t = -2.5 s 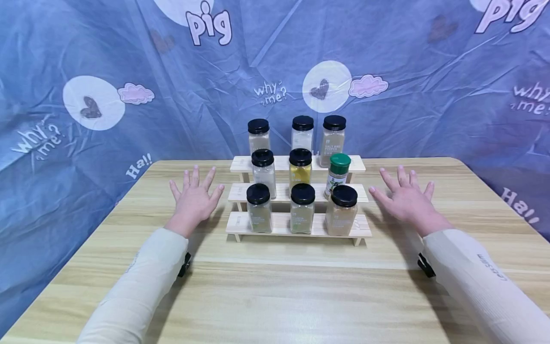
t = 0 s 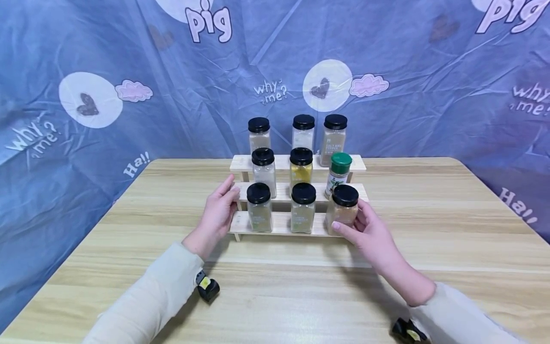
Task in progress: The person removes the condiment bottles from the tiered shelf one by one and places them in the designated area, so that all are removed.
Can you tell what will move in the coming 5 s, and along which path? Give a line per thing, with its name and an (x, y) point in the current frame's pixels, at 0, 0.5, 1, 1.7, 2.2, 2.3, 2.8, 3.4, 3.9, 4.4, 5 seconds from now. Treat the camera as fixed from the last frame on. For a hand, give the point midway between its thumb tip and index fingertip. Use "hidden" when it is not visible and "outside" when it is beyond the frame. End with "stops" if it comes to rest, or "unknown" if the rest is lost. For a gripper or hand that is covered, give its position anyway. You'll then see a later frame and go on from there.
black-lidded jar of orange-brown spice: (342, 210) (343, 210) (343, 210) (347, 210) (370, 201) (374, 199) (395, 181) (394, 175) (389, 172) (385, 175) (382, 178)
right hand: (347, 209) (341, 216) (341, 216) (346, 217) (366, 209) (370, 206) (392, 191) (395, 183) (390, 180) (385, 182) (384, 184)

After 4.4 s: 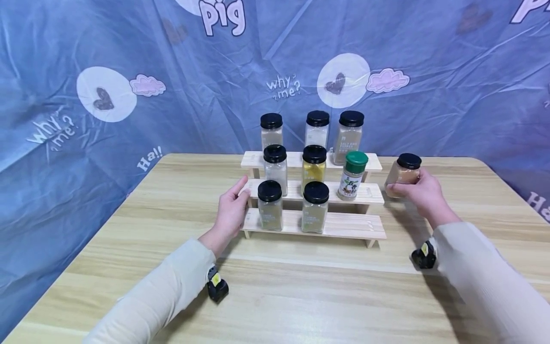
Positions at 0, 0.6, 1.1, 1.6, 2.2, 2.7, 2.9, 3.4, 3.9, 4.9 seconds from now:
right hand: (402, 183) (400, 185) (401, 186) (409, 170) (422, 148) (410, 161) (396, 170) (351, 194) (332, 203) (315, 214)

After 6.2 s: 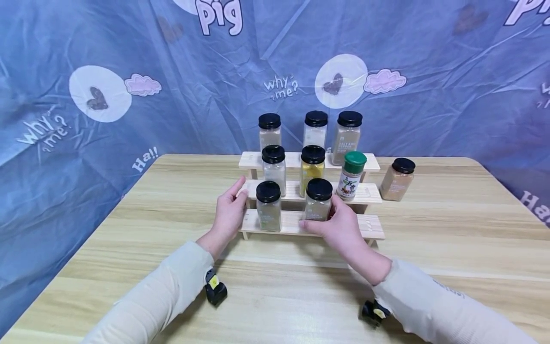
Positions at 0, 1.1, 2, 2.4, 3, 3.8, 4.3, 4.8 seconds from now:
black-lidded jar of olive-green spice: (318, 204) (359, 167) (439, 142) (455, 146) (460, 155) (444, 169) (437, 174) (430, 179)
right hand: (314, 213) (350, 180) (426, 148) (446, 149) (462, 154) (443, 170) (435, 177) (429, 183)

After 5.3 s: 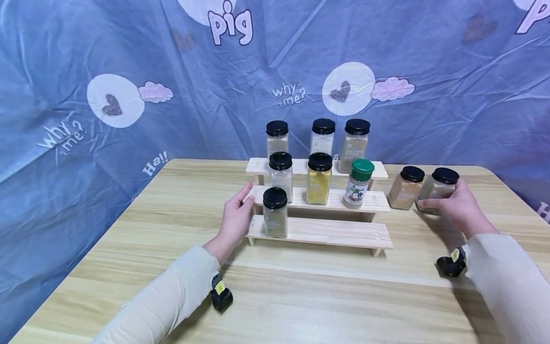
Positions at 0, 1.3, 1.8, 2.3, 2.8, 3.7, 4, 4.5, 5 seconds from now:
right hand: (436, 193) (471, 162) (463, 138) (425, 134) (378, 149) (307, 192) (293, 199) (281, 209) (277, 212)

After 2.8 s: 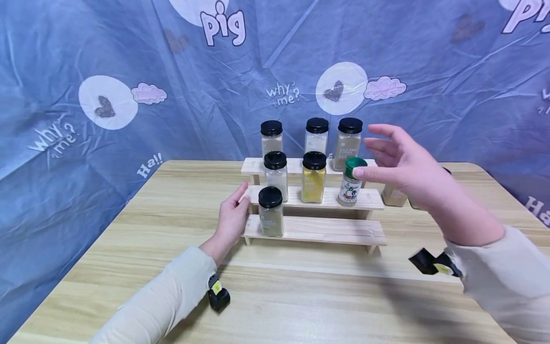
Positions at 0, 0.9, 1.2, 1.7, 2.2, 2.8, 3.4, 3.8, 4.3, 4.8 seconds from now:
black-lidded jar of gray-brown spice: (271, 211) (271, 211) (271, 211) (271, 211) (271, 211) (271, 211) (271, 211) (273, 210) (283, 199) (298, 190)
right hand: (371, 147) (302, 191) (288, 198) (277, 208) (273, 212) (271, 216) (271, 218) (273, 217) (284, 207) (298, 199)

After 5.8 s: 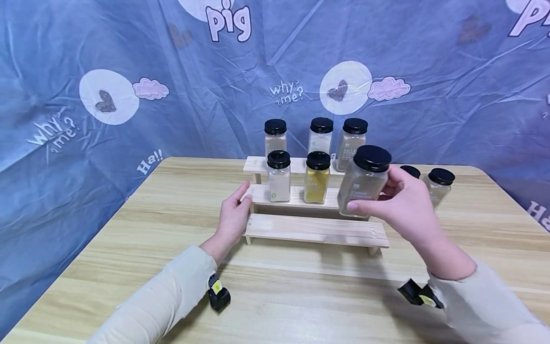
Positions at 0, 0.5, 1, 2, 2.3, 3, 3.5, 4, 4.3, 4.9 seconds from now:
black-lidded jar of gray-brown spice: (363, 183) (417, 181) (458, 184) (482, 196) (479, 196) (467, 198) (465, 197) stops
right hand: (364, 190) (416, 186) (456, 189) (487, 200) (481, 204) (468, 204) (465, 208) (461, 206) (460, 200) (506, 160)

